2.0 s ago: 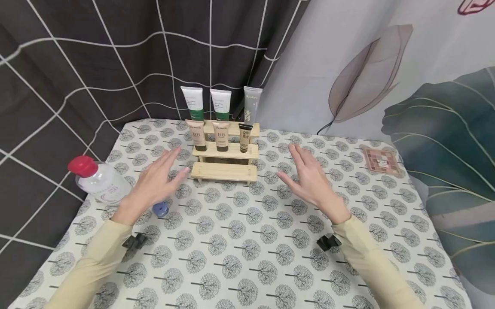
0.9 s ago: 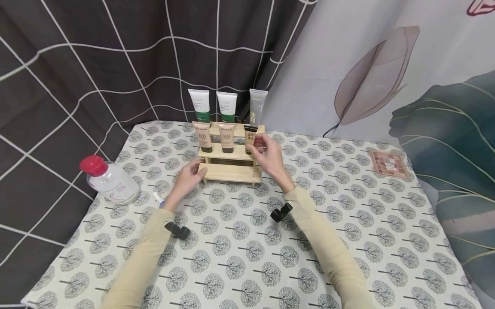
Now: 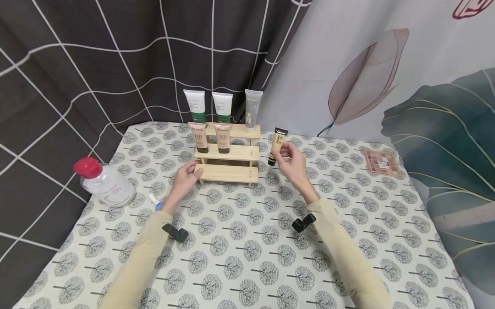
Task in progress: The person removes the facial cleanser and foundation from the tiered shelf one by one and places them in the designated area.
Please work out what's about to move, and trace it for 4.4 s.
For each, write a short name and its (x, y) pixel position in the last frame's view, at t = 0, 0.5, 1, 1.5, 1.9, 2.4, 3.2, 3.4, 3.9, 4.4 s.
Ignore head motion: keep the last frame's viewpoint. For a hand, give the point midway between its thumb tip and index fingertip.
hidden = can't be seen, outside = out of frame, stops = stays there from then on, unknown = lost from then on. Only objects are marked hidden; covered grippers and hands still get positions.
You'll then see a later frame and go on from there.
small gold and black foundation tube: (277, 146) (272, 171) (267, 174) stops
beige BB cream tube with black cap: (223, 138) (223, 138) (223, 138) (223, 138) (223, 138) (223, 139) (244, 136) (254, 137) (277, 150) (286, 171)
right hand: (278, 150) (275, 175) (273, 174) (266, 156) (243, 143) (229, 140) (249, 137) (259, 139) (282, 153) (291, 172)

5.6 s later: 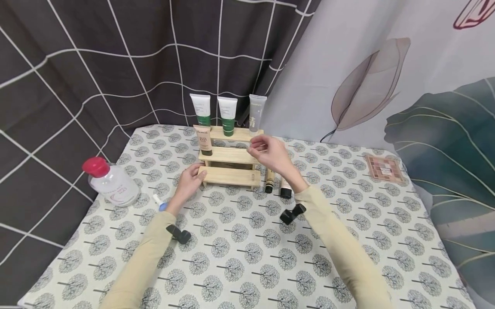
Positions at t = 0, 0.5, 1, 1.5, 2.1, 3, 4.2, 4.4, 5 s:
beige BB cream tube with black cap: (204, 140) (204, 140) (203, 140) (221, 138) (263, 140) (307, 163) (306, 181) (299, 187) (299, 187)
right hand: (252, 147) (216, 140) (209, 140) (226, 138) (268, 142) (314, 167) (314, 184) (315, 179) (293, 144)

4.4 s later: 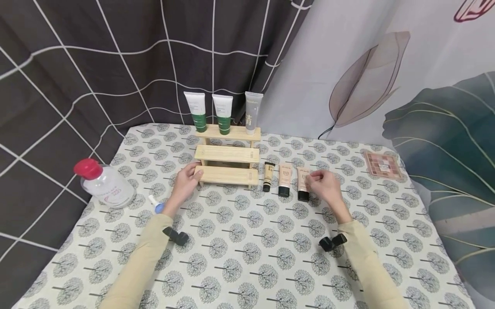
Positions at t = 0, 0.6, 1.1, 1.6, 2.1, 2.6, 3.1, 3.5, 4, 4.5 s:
translucent gray cleanser tube: (252, 110) (252, 110) (252, 110) (252, 110) (251, 111) (270, 107) (277, 123) (273, 135) (271, 144) (269, 149)
right hand: (313, 178) (290, 142) (267, 122) (256, 117) (255, 116) (272, 116) (279, 129) (276, 140) (274, 147) (277, 146)

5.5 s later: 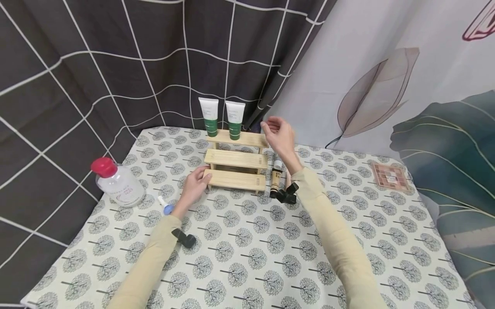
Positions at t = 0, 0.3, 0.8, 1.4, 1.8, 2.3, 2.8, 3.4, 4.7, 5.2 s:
white and green cleanser tube: (235, 120) (235, 120) (235, 120) (237, 119) (254, 117) (276, 117) (296, 125) (300, 142) (297, 157) (297, 157)
right hand: (268, 121) (258, 120) (240, 125) (241, 126) (257, 123) (277, 125) (297, 134) (301, 150) (297, 141) (272, 123)

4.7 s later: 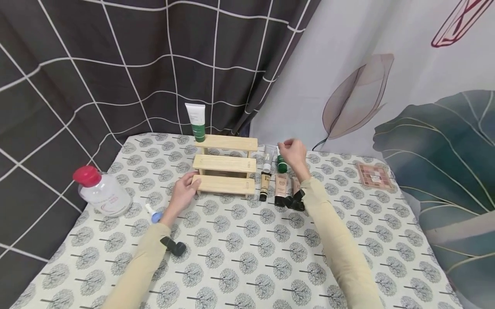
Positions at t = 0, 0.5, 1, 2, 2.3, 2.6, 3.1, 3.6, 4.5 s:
white and green cleanser tube: (196, 122) (196, 122) (196, 122) (197, 123) (205, 121) (226, 116) (250, 118) (272, 120) (299, 141)
right hand: (285, 144) (259, 126) (233, 122) (202, 127) (210, 125) (229, 121) (253, 121) (275, 124) (304, 145)

